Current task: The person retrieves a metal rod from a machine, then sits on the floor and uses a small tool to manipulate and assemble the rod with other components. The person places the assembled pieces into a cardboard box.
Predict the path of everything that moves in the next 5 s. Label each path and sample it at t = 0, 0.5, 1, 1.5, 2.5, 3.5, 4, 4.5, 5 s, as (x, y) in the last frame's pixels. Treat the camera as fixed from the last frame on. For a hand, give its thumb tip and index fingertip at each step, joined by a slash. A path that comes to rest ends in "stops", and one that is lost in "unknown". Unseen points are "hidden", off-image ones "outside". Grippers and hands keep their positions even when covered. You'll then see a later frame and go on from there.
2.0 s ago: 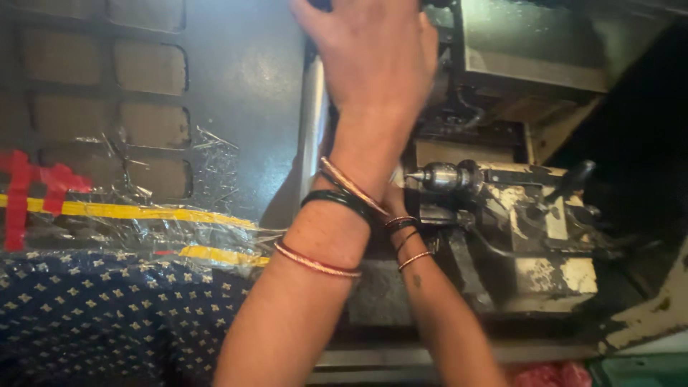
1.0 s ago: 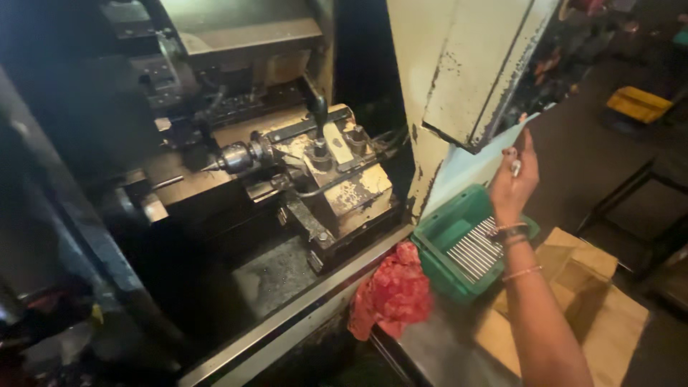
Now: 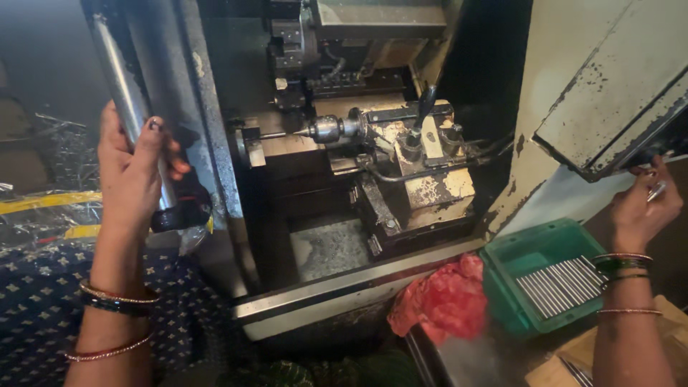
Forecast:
sliding machine door with handle, tape and blue cloth: (81, 204) (126, 209) (207, 184) (274, 174) (411, 153) (368, 174) stops
shiny metal rod: (656, 191) (646, 194) (650, 200) (578, 264) (528, 296) (532, 293) (538, 309) (541, 312) (538, 307)
left hand: (155, 120)/(143, 102) (145, 126)/(143, 129) (220, 132)/(220, 138) (354, 113)/(336, 101) (564, 93)/(546, 79) (379, 358)/(382, 346) outside outside (367, 386)/(384, 377)
right hand: (653, 166)/(657, 142) (645, 169)/(658, 151) (640, 183)/(653, 164) (569, 252)/(569, 243) (518, 291)/(527, 284) (518, 284)/(526, 289) (527, 293)/(535, 293) (528, 299)/(530, 293) (525, 302)/(528, 292)

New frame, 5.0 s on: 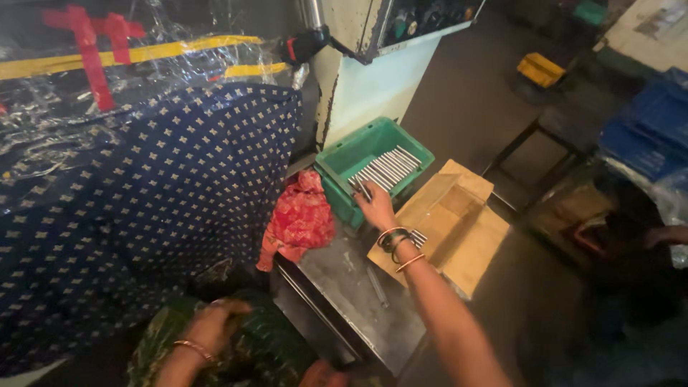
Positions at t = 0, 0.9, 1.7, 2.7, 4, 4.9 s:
shiny metal rod: (363, 190) hidden (287, 300) (292, 307) (285, 307) (278, 307)
grey metal gauge tool: (376, 285) (376, 281) (231, 303) (241, 309) (241, 314) (240, 316)
left hand: (235, 322)/(251, 306) (280, 347)/(286, 345) (241, 298)/(254, 294) (252, 302)/(261, 299) stops
right hand: (352, 190)/(354, 181) (373, 295)/(385, 286) (295, 307)/(285, 284) (296, 309)/(293, 298) (286, 310)/(288, 299) (281, 313)/(278, 297)

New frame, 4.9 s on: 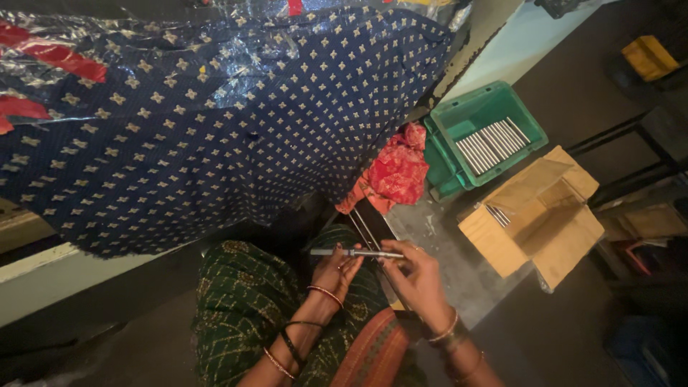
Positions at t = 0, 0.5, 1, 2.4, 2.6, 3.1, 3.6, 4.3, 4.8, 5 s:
right hand: (386, 261)/(385, 246) (381, 260)/(379, 252) (386, 264)/(382, 252) (380, 268)/(377, 256) (381, 265)/(381, 252) (378, 275)/(380, 251) (382, 270)/(378, 260) (382, 270)/(384, 252) (380, 269)/(375, 259) (380, 268)/(378, 254)

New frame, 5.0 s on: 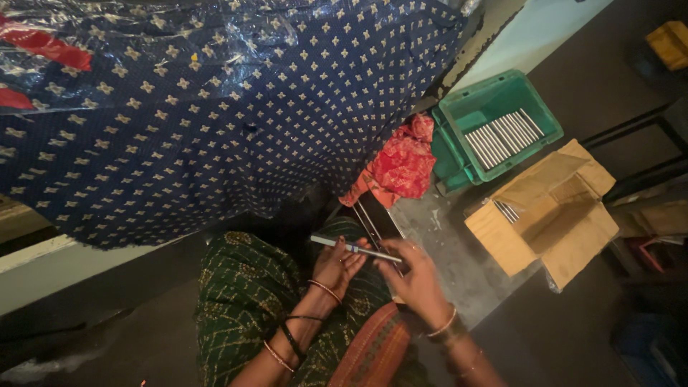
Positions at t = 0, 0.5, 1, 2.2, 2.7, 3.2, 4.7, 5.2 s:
right hand: (382, 264)/(380, 250) (379, 271)/(378, 254) (380, 264)/(379, 249) (388, 267)/(391, 252) (388, 264)/(387, 251) (388, 263)/(392, 243) (387, 266)/(386, 245) (387, 259)/(384, 243)

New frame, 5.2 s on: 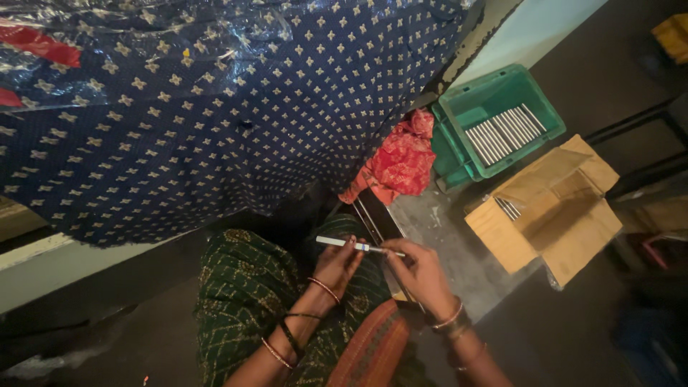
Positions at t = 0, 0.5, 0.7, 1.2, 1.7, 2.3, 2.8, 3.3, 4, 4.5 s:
grey metal gauge tool: (342, 243) (341, 243) (341, 244) (340, 244) (341, 244) (341, 243) (353, 238) (362, 237) (347, 236) (343, 236)
left hand: (352, 237)/(354, 235) (351, 238)/(354, 236) (351, 238)/(354, 236) (350, 239)/(353, 237) (350, 238)/(353, 237) (351, 238)/(354, 236) (363, 239)/(363, 232) (372, 242)/(371, 233) (356, 238)/(355, 230) (352, 238)/(352, 230)
right hand: (385, 256)/(382, 240) (384, 263)/(386, 237) (384, 259)/(379, 244) (387, 259)/(385, 239) (384, 259)/(379, 245) (382, 259)/(380, 241) (393, 264)/(394, 249) (401, 260)/(399, 245) (385, 254)/(384, 241) (383, 260)/(386, 243)

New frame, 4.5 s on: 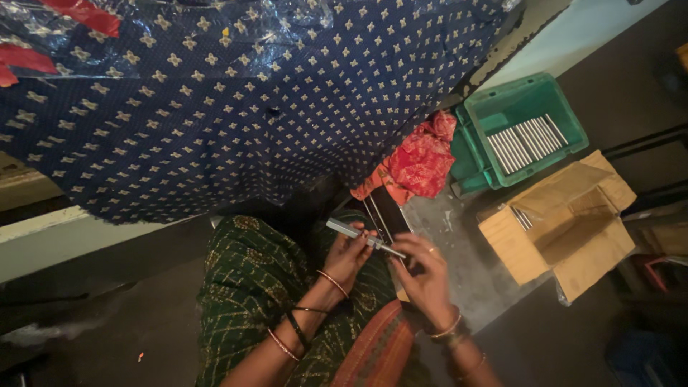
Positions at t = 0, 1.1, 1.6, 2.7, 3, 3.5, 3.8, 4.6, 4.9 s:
shiny metal rod: (392, 252) (381, 220) (380, 225) (383, 242) (387, 243) stops
grey metal gauge tool: (354, 233) (345, 203) (341, 204) (348, 215) stops
left hand: (363, 236)/(362, 227) (352, 201)/(358, 191) (351, 206)/(352, 190) (360, 221)/(361, 200) stops
right hand: (395, 261)/(399, 245) (378, 224)/(379, 213) (374, 237)/(381, 212) (385, 240)/(382, 231) (387, 248)/(390, 242) (389, 249)/(392, 246) (383, 258)/(398, 233) (384, 249)/(387, 239) (385, 252)/(387, 240)

